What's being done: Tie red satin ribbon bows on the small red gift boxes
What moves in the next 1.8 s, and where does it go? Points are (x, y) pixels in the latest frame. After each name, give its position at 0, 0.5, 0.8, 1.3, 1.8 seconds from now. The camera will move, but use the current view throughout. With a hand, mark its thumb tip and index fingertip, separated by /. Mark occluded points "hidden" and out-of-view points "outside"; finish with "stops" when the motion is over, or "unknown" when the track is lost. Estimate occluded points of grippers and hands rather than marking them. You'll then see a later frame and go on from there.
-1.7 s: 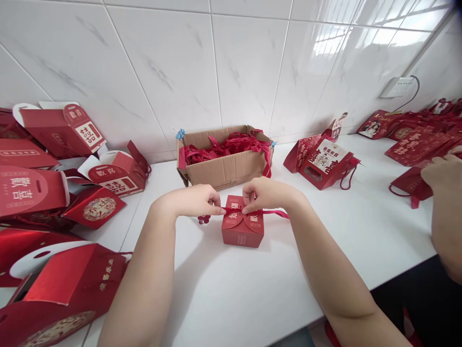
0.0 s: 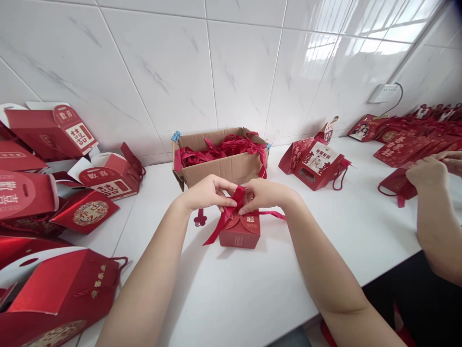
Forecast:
left hand: (238, 206)/(247, 194) (239, 207)/(246, 192) (241, 209)/(248, 194) (241, 212)/(246, 203) (240, 213)/(232, 196)
right hand: (241, 217)/(241, 207) (270, 222)/(280, 231) (262, 206)/(254, 207) (263, 201)/(254, 206) (250, 191)/(254, 189)

